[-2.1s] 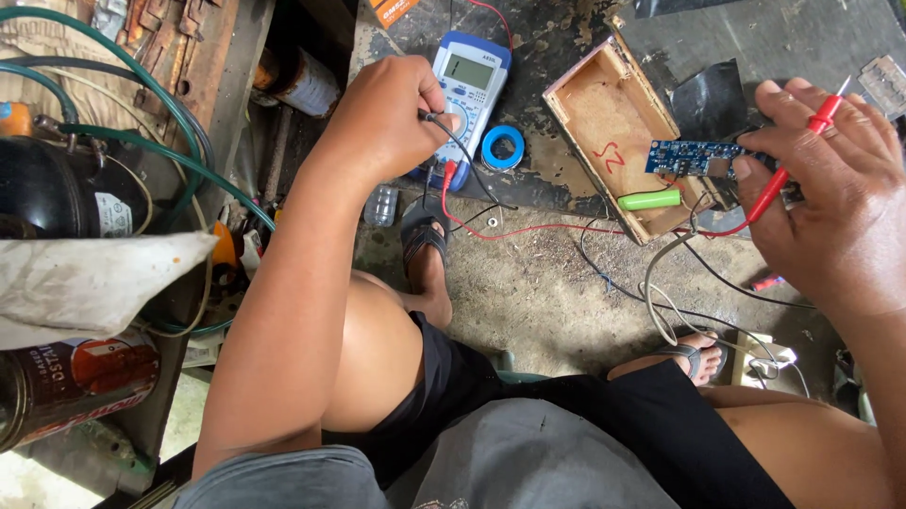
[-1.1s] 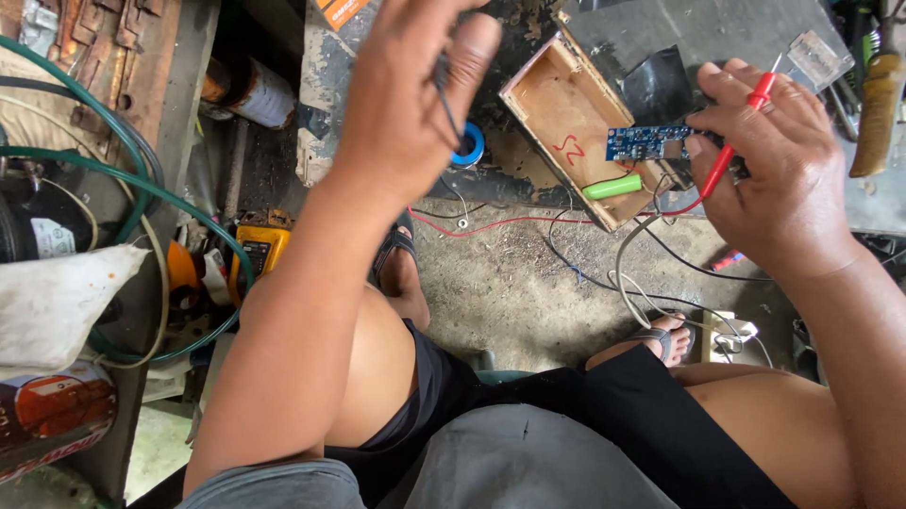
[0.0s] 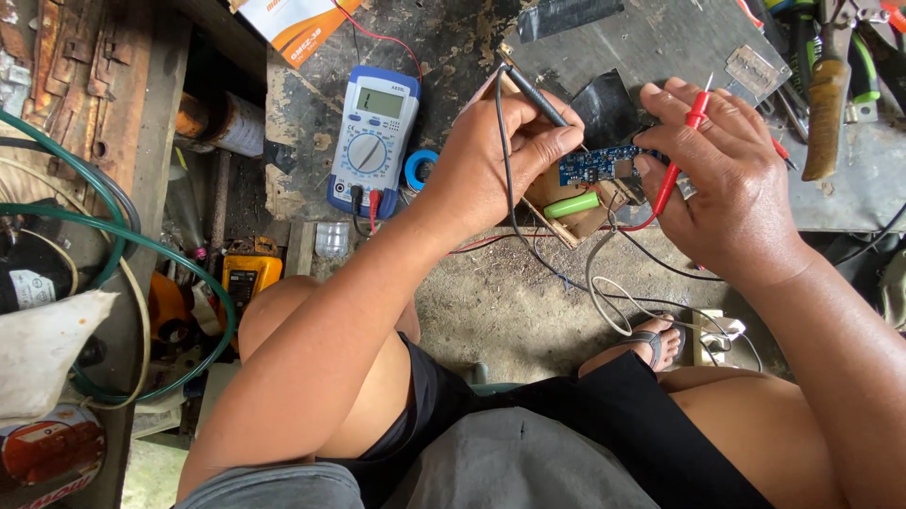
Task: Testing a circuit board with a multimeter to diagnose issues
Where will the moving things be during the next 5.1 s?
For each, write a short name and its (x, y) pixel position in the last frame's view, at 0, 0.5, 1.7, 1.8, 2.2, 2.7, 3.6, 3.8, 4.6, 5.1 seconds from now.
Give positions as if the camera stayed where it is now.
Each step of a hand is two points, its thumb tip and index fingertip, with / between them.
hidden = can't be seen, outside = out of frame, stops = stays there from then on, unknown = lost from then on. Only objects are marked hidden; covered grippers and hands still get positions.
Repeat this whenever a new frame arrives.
red multimeter probe: (682, 147) (683, 146) (691, 183) (692, 182) (691, 181) (691, 182) (689, 181) (691, 181) (691, 181) (677, 189)
right hand: (645, 154)/(641, 142) (650, 155)/(641, 143) (644, 172)/(646, 177) (642, 169)/(646, 175) (644, 169)/(648, 175) (642, 171)/(645, 175) (639, 169)/(645, 175) (640, 170)/(645, 176) (642, 171)/(646, 174) (627, 173)/(632, 176)

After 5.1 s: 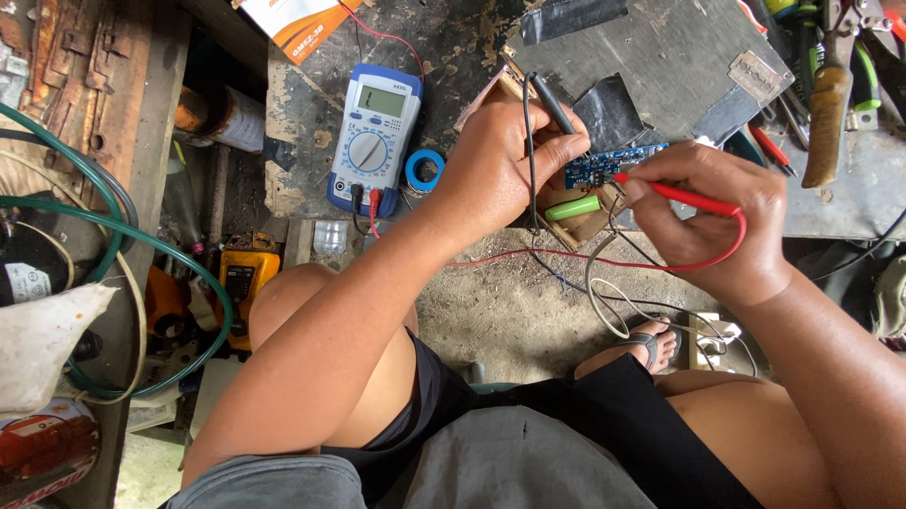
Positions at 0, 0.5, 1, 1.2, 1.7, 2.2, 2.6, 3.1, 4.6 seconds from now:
red multimeter probe: (677, 194) (650, 194) (644, 198) (643, 199) (649, 195) (652, 201) (651, 207) (648, 208) (658, 192)
right hand: (627, 177)/(633, 181) (607, 178)/(607, 172) (605, 180)/(605, 174) (602, 182)/(605, 175) (606, 181)/(613, 173) (611, 182)/(618, 179) (608, 188)/(621, 188) (606, 188)/(615, 185) (611, 177)/(622, 170)

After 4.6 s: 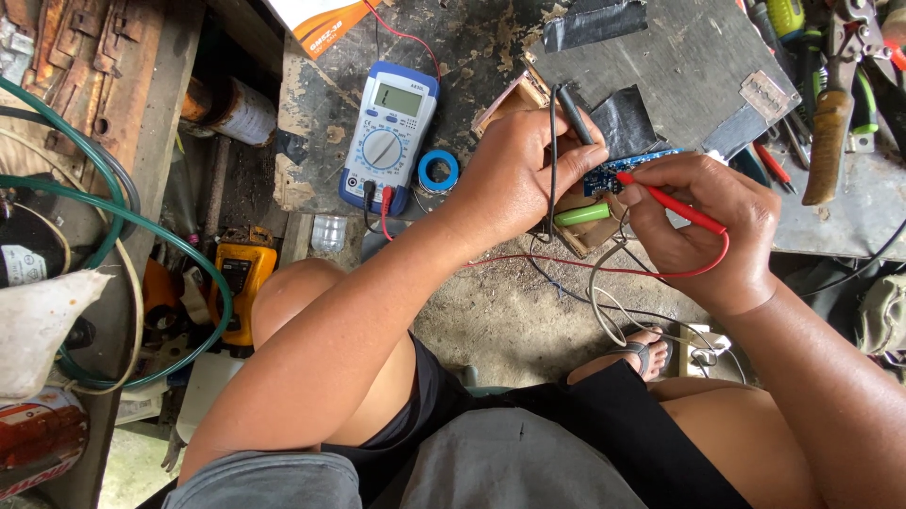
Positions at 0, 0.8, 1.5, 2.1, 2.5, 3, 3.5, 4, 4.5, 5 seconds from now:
black multimeter probe: (575, 117) (574, 117) (564, 165) (558, 198) (559, 203) stops
red multimeter probe: (671, 202) (671, 202) (696, 159) (687, 146) (682, 145) stops
left hand: (606, 150)/(598, 156) (607, 147)/(600, 154) (590, 185)/(590, 174) (588, 194)/(591, 176) (590, 198)/(589, 183) (581, 200)/(592, 184) stops
right hand: (626, 186)/(637, 179) (626, 187)/(636, 181) (646, 155)/(647, 157) (638, 152)/(644, 159) (633, 151)/(638, 159) stops

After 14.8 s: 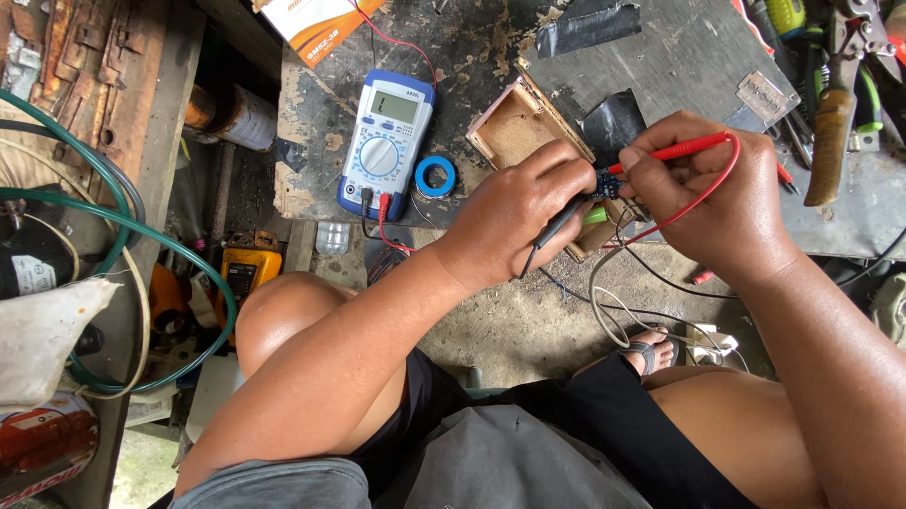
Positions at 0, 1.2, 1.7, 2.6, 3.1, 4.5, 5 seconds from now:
black multimeter probe: (561, 221) (572, 213) (584, 222) (674, 232) (732, 223) (713, 186) (713, 178)
red multimeter probe: (671, 151) (676, 169) (695, 179) (708, 227) (550, 130) stops
left hand: (587, 208)/(583, 197) (612, 203)/(617, 174) (645, 136)/(644, 134) (704, 166)/(693, 148) (608, 159)/(587, 159) (574, 148)/(570, 146) (576, 154)/(574, 154)
right hand: (628, 156)/(630, 165) (622, 168)/(639, 147) (640, 192)/(706, 147) (706, 158)/(707, 167) (708, 167)/(714, 168) (645, 180)/(650, 175) (647, 178)/(651, 185)

